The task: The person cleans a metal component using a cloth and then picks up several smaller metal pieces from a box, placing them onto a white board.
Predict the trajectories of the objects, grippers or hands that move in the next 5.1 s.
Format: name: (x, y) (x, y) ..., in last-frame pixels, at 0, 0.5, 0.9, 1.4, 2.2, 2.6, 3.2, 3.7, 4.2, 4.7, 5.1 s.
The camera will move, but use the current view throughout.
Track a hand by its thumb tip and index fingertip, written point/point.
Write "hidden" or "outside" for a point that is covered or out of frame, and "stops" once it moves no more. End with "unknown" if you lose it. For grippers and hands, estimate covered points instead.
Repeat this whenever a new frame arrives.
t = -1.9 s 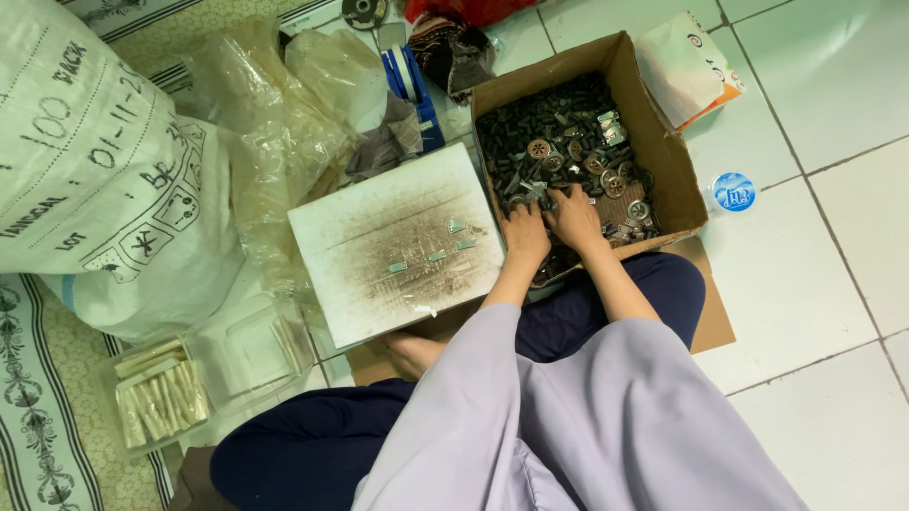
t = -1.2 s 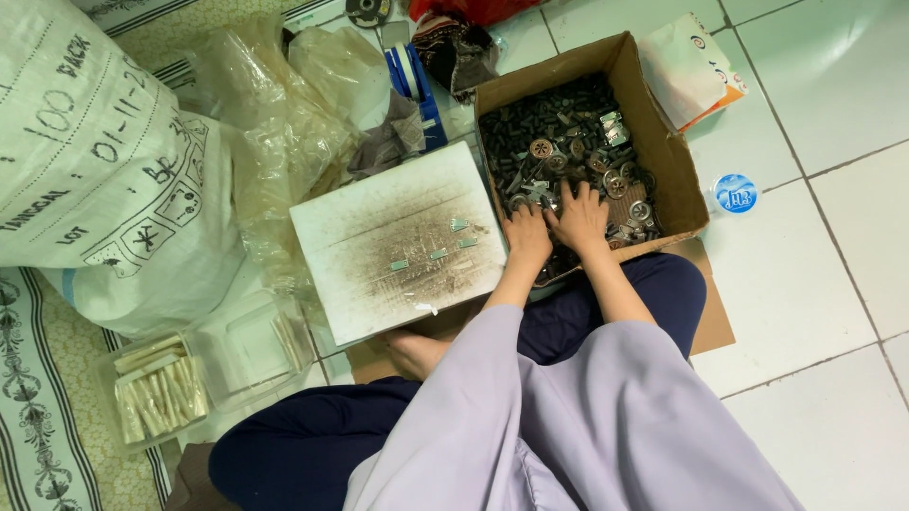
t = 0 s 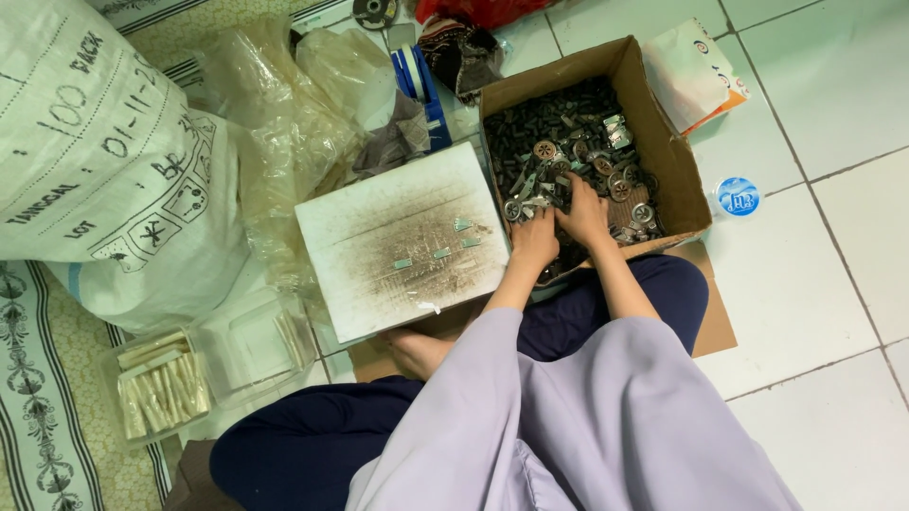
small flat silver metal piece: hidden hidden hidden hidden hidden hidden (555, 201) (567, 228) stops
left hand: (549, 234)/(551, 207) (546, 238)/(533, 204) (549, 237)/(542, 209) (540, 227)/(542, 213) (541, 226)/(536, 207) (543, 231)/(547, 204) (554, 209)/(545, 195) (566, 236)/(563, 229) (554, 229)/(552, 224) (558, 231)/(556, 227) (564, 236)/(563, 222)
right hand: (554, 209)/(568, 173) (558, 205)/(569, 176) (569, 190)/(587, 183) (553, 213)/(561, 184) (547, 209)/(557, 186) (551, 207)/(553, 189) (567, 198)/(564, 188) (572, 234)/(573, 221) (578, 237)/(576, 227) (566, 236)/(567, 228) (569, 230)/(570, 222)

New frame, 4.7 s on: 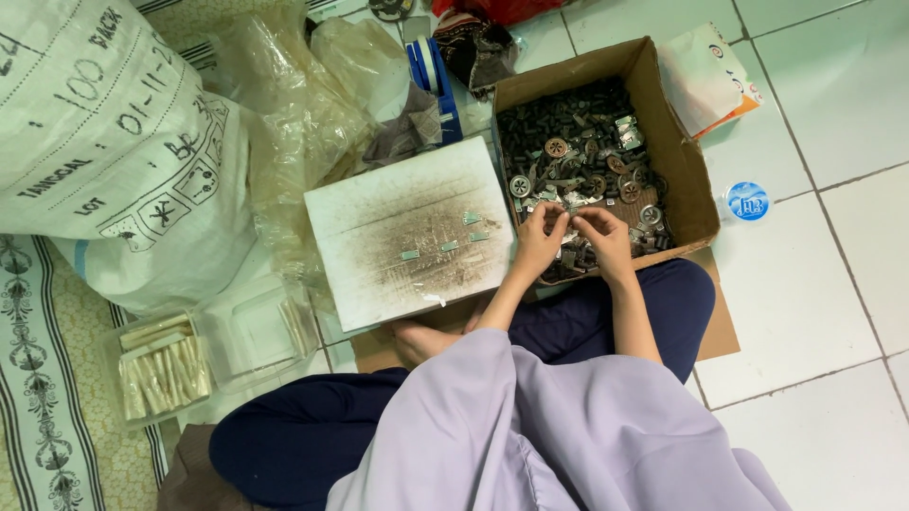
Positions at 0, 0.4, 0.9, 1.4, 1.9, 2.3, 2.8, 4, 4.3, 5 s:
small flat silver metal piece: (571, 212) (573, 211) (569, 209) (570, 210) (569, 214) (568, 207) (572, 211) (554, 203) (473, 207) (442, 207)
left hand: (566, 213)/(564, 210) (572, 219)/(571, 204) (566, 213)/(566, 204) (566, 213)/(566, 205) (564, 216)/(560, 214) (568, 212)/(566, 199) (572, 217)/(568, 197) (547, 212)/(542, 197) (473, 213)/(467, 204) (440, 217)/(433, 208)
right hand: (574, 218)/(575, 210) (577, 212)/(578, 204) (561, 222)/(569, 204) (576, 215)/(575, 205) (572, 215)/(574, 207) (567, 215)/(573, 206) (570, 216)/(575, 206) (564, 212)/(563, 201) (478, 217)/(478, 207) (450, 204)/(455, 197)

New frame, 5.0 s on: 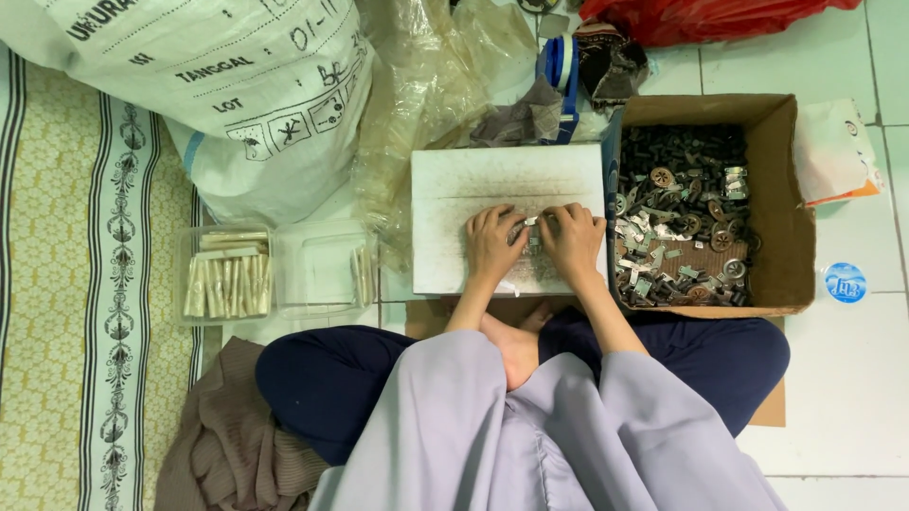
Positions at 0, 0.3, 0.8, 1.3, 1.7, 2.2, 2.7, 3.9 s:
left hand: (527, 230)/(522, 219) (528, 218)/(528, 208) (656, 250)/(666, 226) (628, 247)/(633, 238) (627, 242)/(629, 239) (642, 232)/(636, 227) (666, 226)/(658, 223) (679, 233)/(678, 224)
right hand: (541, 220)/(548, 215) (594, 210)/(596, 204) (641, 248)/(656, 237) (634, 256)/(661, 237) (635, 251)/(645, 243) (655, 230)/(658, 220) (678, 214)/(679, 213) (679, 224)/(684, 218)

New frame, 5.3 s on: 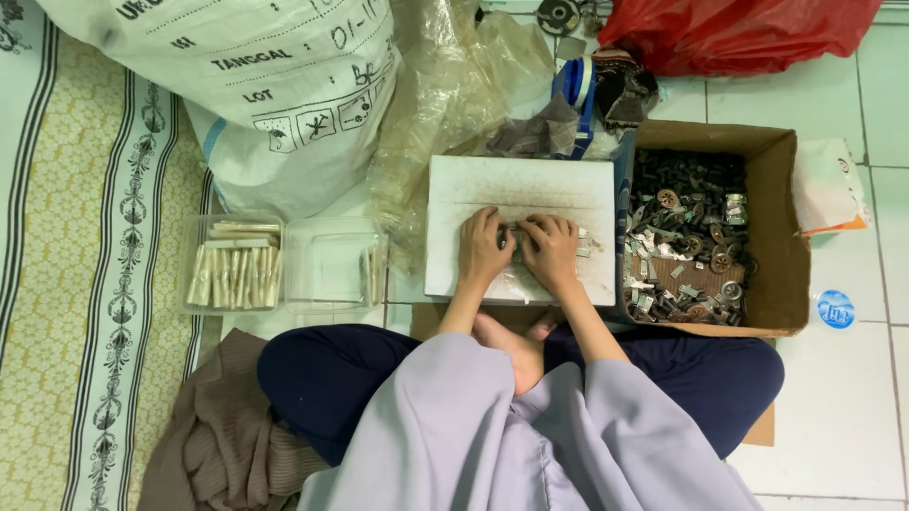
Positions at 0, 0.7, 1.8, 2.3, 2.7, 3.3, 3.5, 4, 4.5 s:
small flat silver metal piece: hidden hidden hidden hidden (650, 260) (656, 261) (663, 253) stops
left hand: (508, 232)/(503, 225) (505, 224)/(499, 217) (633, 275)/(636, 265) (627, 287)/(634, 281) (661, 267)/(659, 264) (657, 251)/(657, 248) (663, 248)/(663, 245) (671, 252)/(674, 244) (677, 252)/(675, 243)
right hand: (524, 232)/(519, 224) (534, 227)/(532, 218) (634, 280)/(647, 266) (636, 284)/(632, 274) (657, 267)/(660, 261) (686, 255)/(687, 253) (695, 250)/(694, 252) (689, 252)/(691, 248) (688, 255)/(688, 250)

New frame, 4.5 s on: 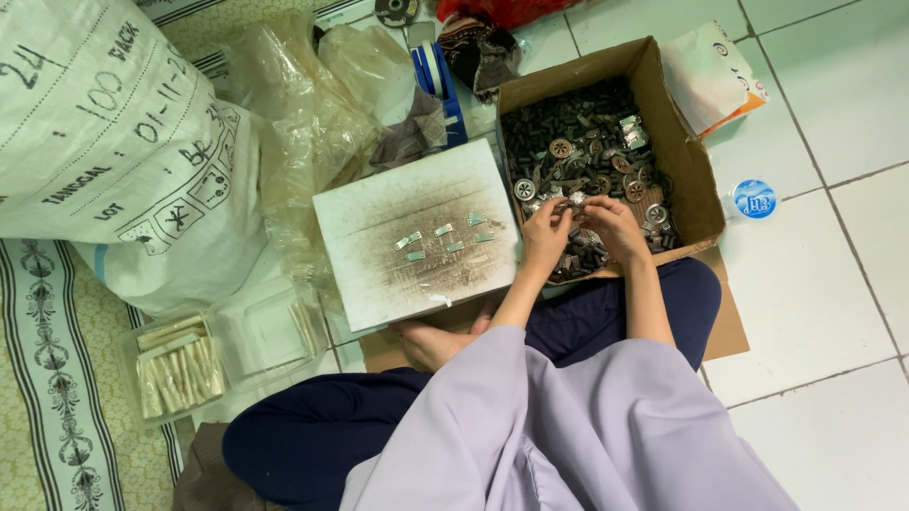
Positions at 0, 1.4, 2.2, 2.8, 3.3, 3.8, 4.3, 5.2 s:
small flat silver metal piece: (575, 206) (482, 272) (479, 271) (483, 263) stops
left hand: (568, 209)/(565, 200) (479, 280)/(480, 270) (476, 277)/(471, 266) (572, 255)/(577, 230) (559, 270)/(557, 241) (563, 267)/(559, 240) (576, 227)/(575, 209) (570, 207)/(568, 206)
right hand: (583, 207)/(582, 202) (488, 279)/(484, 273) (483, 280)/(480, 264) (569, 241)/(575, 232) (556, 261)/(573, 232) (561, 247)/(570, 229) (590, 212)/(594, 198) (596, 204)/(598, 189)

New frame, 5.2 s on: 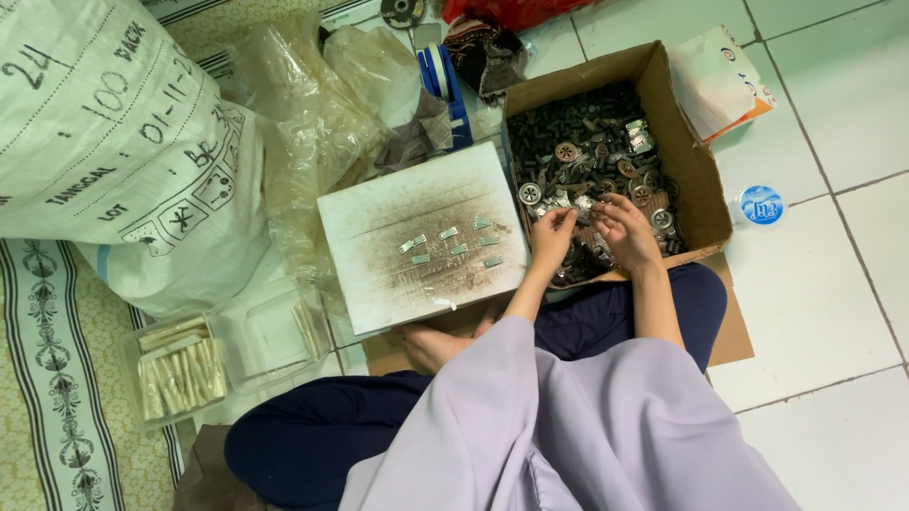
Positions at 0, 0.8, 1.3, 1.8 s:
small silver metal piece: (584, 210) (577, 211) (583, 212) (574, 230)
left hand: (575, 211)/(573, 209) (573, 213)/(574, 207) (576, 213)/(577, 207) (569, 232)/(574, 225)
right hand: (602, 208)/(604, 192) (573, 224)/(579, 207) (586, 213)/(588, 203) (580, 231)/(577, 219)

